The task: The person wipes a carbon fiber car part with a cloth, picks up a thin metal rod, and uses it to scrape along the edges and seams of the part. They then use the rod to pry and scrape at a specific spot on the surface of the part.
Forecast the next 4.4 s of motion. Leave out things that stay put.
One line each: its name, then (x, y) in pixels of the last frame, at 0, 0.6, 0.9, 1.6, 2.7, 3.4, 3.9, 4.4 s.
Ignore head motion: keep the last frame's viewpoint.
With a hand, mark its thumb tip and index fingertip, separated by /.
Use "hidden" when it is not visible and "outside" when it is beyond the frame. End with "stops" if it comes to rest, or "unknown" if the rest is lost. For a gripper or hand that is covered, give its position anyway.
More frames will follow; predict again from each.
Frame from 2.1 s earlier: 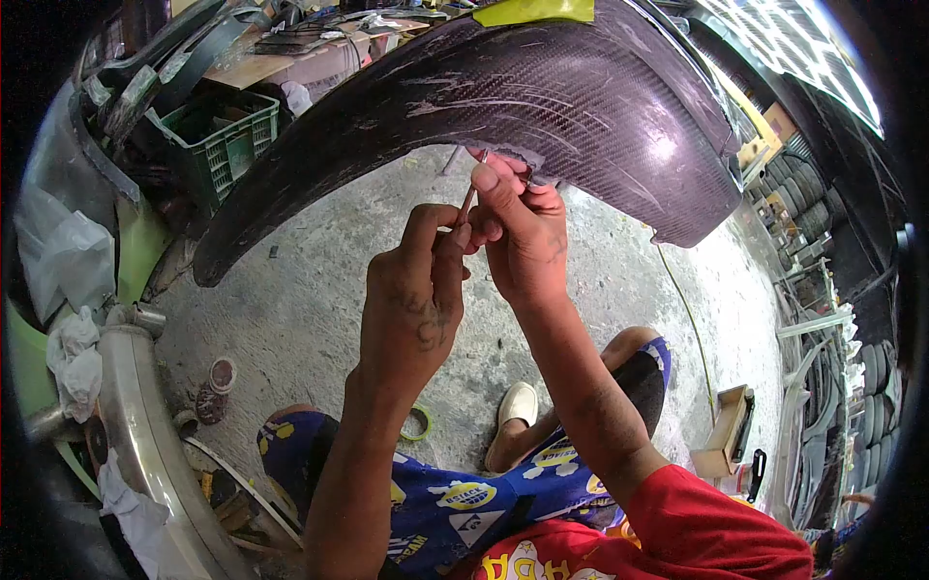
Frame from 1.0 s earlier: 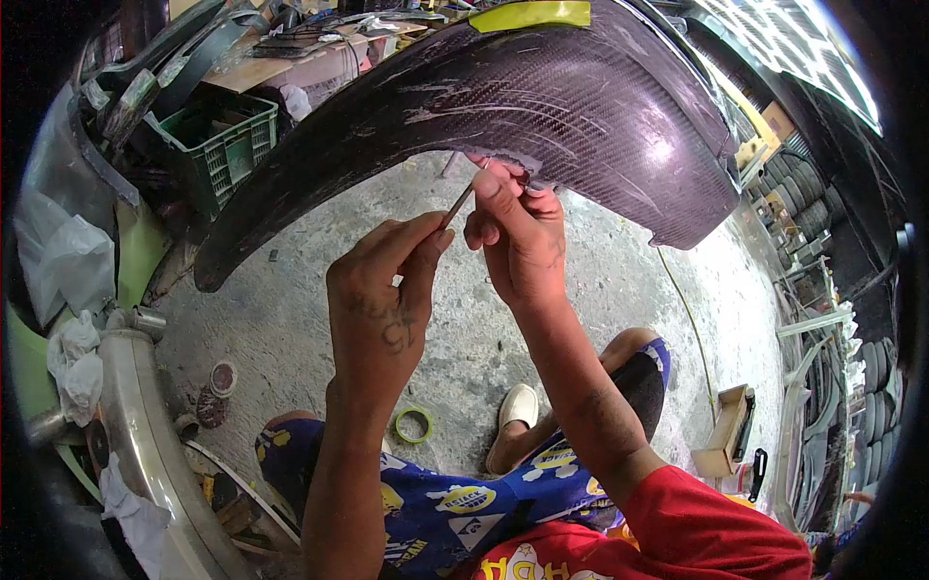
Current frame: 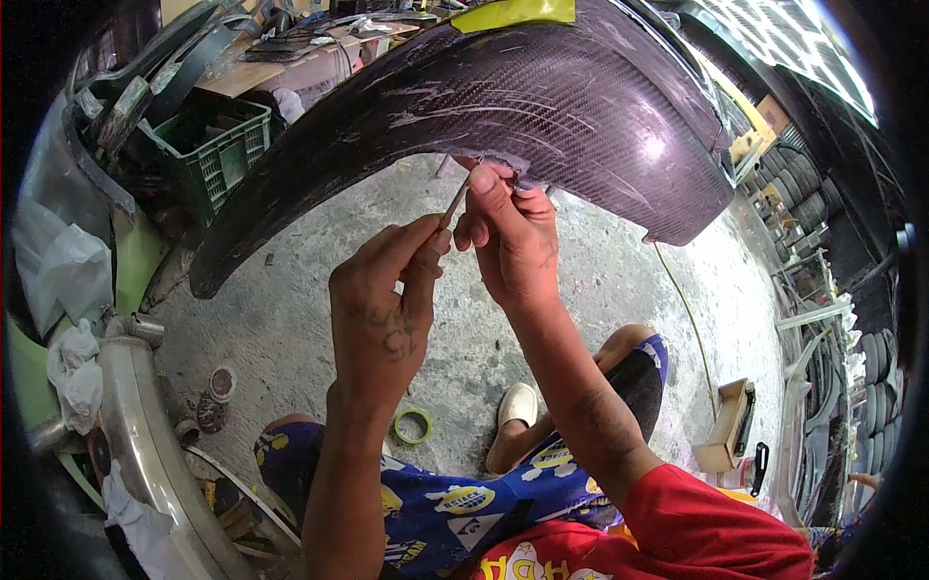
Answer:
thin metal rod with black handle: (444, 222) (446, 222) (449, 223) (454, 219) (448, 212) (467, 164) (479, 167) (484, 163)
left hand: (442, 238)/(443, 220) (440, 241)/(443, 214) (443, 240)/(445, 213) (450, 236)/(450, 215) (441, 227)/(445, 209) (451, 176)/(446, 159) (460, 179)/(456, 162) (467, 172)/(457, 160)
right hand: (481, 169)/(464, 171) (482, 170)/(460, 163) (491, 169)/(455, 159) (488, 170)/(457, 163) (487, 164)/(459, 168) (488, 169)/(472, 163) (494, 174)/(480, 163) (497, 170)/(483, 161)

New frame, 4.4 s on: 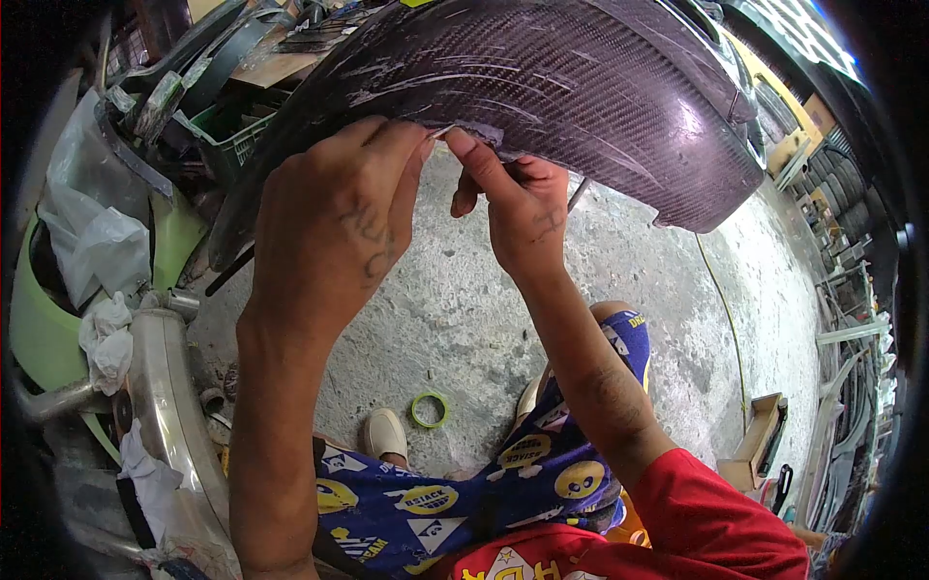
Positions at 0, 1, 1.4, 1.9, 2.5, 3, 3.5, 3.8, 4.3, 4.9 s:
thin metal rod with black handle: (436, 135) (207, 271) (197, 278) (191, 265) (177, 201) (188, 267) (458, 149) (464, 152) (472, 150) (473, 146)
left hand: (414, 145)/(411, 135) (419, 161)/(429, 133) (413, 160)/(423, 135) (414, 154)/(422, 134) (399, 139)/(402, 130) (408, 150)/(403, 140) (455, 162)/(454, 143) (457, 168)/(460, 154) (468, 168)/(470, 145) (464, 163)/(467, 140)
right hand: (458, 142)/(449, 135) (473, 148)/(453, 137) (469, 150)/(452, 136) (468, 150)/(451, 133) (465, 150)/(447, 134) (463, 159)/(445, 145) (481, 175)/(468, 163) (492, 166)/(483, 158) stops

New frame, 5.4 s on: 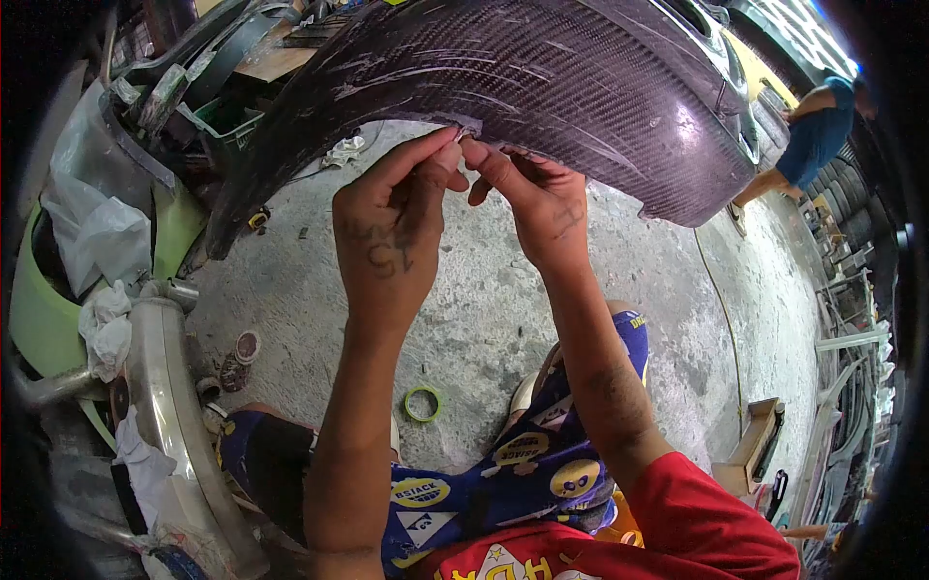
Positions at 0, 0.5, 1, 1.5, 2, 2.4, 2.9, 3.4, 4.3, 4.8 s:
thin metal rod with black handle: (459, 136) (459, 136) (464, 145) (466, 146) (468, 145) (471, 145) (468, 143) (383, 198) (291, 279) (300, 215)
left hand: (456, 148)/(455, 129) (456, 149)/(458, 129) (460, 159)/(464, 130) (454, 165)/(459, 135) (460, 160)/(467, 130) (460, 163)/(463, 135) (460, 158)/(462, 137) (389, 213)/(386, 178) (258, 322)/(289, 263) (307, 232)/(321, 236)
right hand: (473, 156)/(475, 142) (476, 152)/(466, 138) (491, 156)/(476, 141) (489, 157)/(480, 136) (486, 159)/(480, 132) (489, 154)/(474, 135) (489, 150)/(475, 137) (481, 155)/(471, 136) (418, 202)/(397, 204) (341, 195)/(329, 189)

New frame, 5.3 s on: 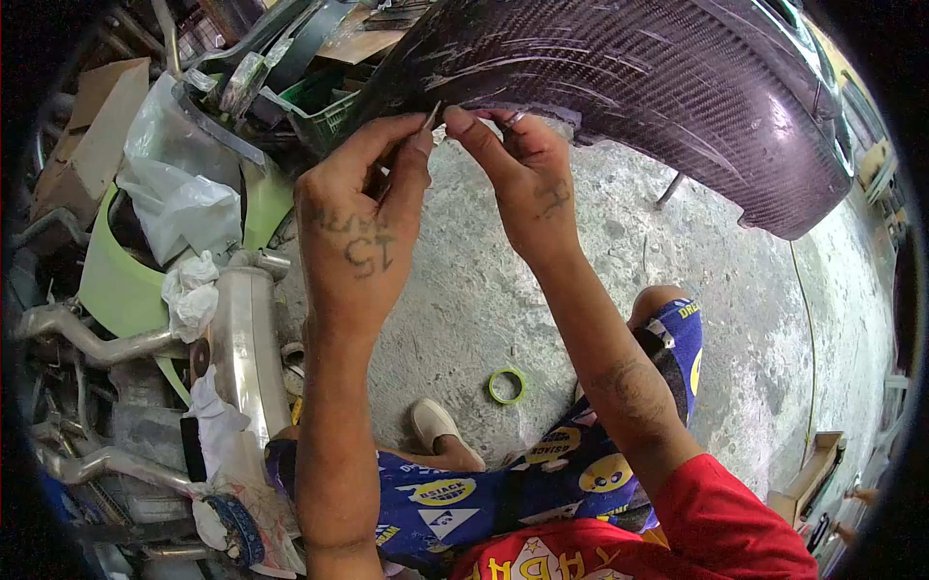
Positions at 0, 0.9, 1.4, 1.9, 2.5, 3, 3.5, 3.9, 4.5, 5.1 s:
thin metal rod with black handle: (430, 122) (429, 124) (431, 121) (435, 114) (435, 112) (437, 113) (233, 228) (375, 259) hidden hidden
left hand: (427, 136)/(420, 115) (433, 133)/(422, 118) (432, 131)/(418, 115) (421, 128)/(418, 125) (420, 122)/(411, 119) (420, 114)/(401, 120) (407, 111)/(388, 117) (363, 270)/(363, 263) (383, 321)/(399, 296) (380, 329)/(396, 310)

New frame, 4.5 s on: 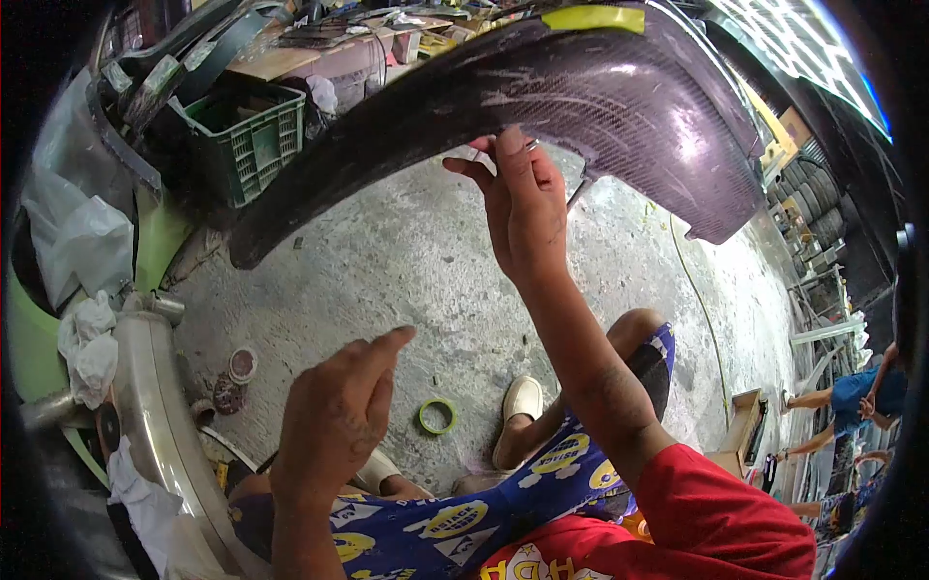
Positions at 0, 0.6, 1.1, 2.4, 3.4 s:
left hand: (389, 359)/(400, 328) (386, 369)/(396, 345) (391, 370)/(396, 344) (392, 368)/(395, 350) (169, 438)/(158, 407)
right hand: (503, 136)/(481, 128) (472, 139)/(469, 131) (469, 209)/(475, 171) (579, 19)/(596, 35) (499, 332)/(477, 306)

